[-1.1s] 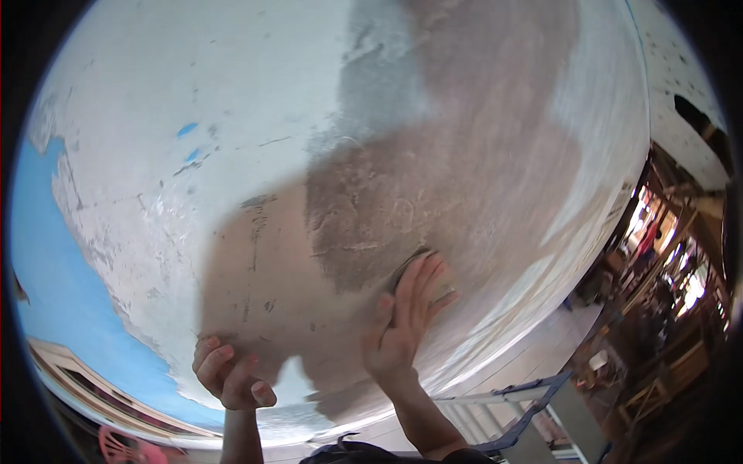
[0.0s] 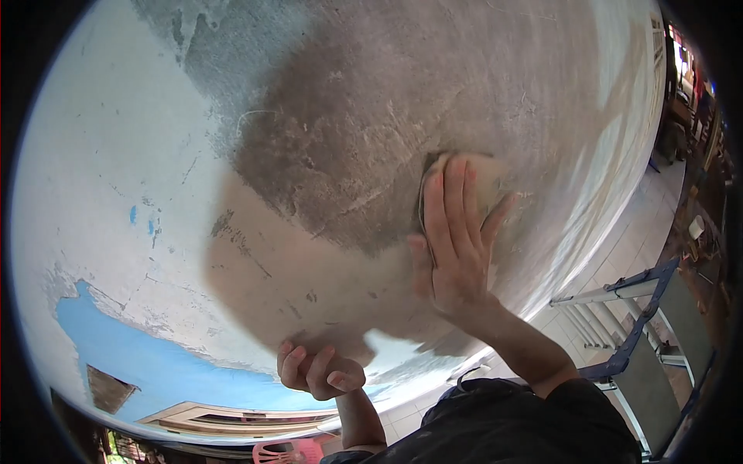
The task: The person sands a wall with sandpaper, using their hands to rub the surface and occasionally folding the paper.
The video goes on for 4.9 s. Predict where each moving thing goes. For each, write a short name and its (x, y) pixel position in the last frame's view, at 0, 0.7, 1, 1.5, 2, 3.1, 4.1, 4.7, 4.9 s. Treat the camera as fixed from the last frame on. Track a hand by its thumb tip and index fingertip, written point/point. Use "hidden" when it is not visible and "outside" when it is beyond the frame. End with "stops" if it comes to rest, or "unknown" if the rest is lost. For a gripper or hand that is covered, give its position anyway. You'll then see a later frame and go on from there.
folded piece of sandpaper: (464, 191) (454, 248) (453, 228) (458, 219) (457, 224) (458, 199) (455, 190) (453, 215) (459, 197)
right hand: (412, 239)/(433, 177) (400, 281)/(408, 235) (397, 271)/(407, 219) (423, 261)/(432, 207) (422, 270)/(429, 212) (423, 244)/(434, 184) (420, 236)/(441, 174) (416, 253)/(426, 198) (424, 244)/(436, 186)

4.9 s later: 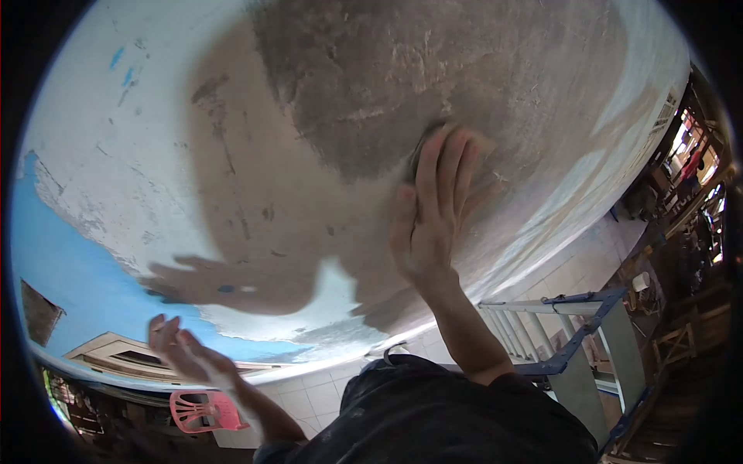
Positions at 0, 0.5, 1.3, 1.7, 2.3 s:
folded piece of sandpaper: (450, 153) (452, 141) (438, 166) (424, 166) (419, 143)
right hand: (402, 190)/(431, 137) (407, 180)/(440, 125) (389, 209)/(415, 154) (370, 208)/(402, 153) (332, 202)/(393, 128)

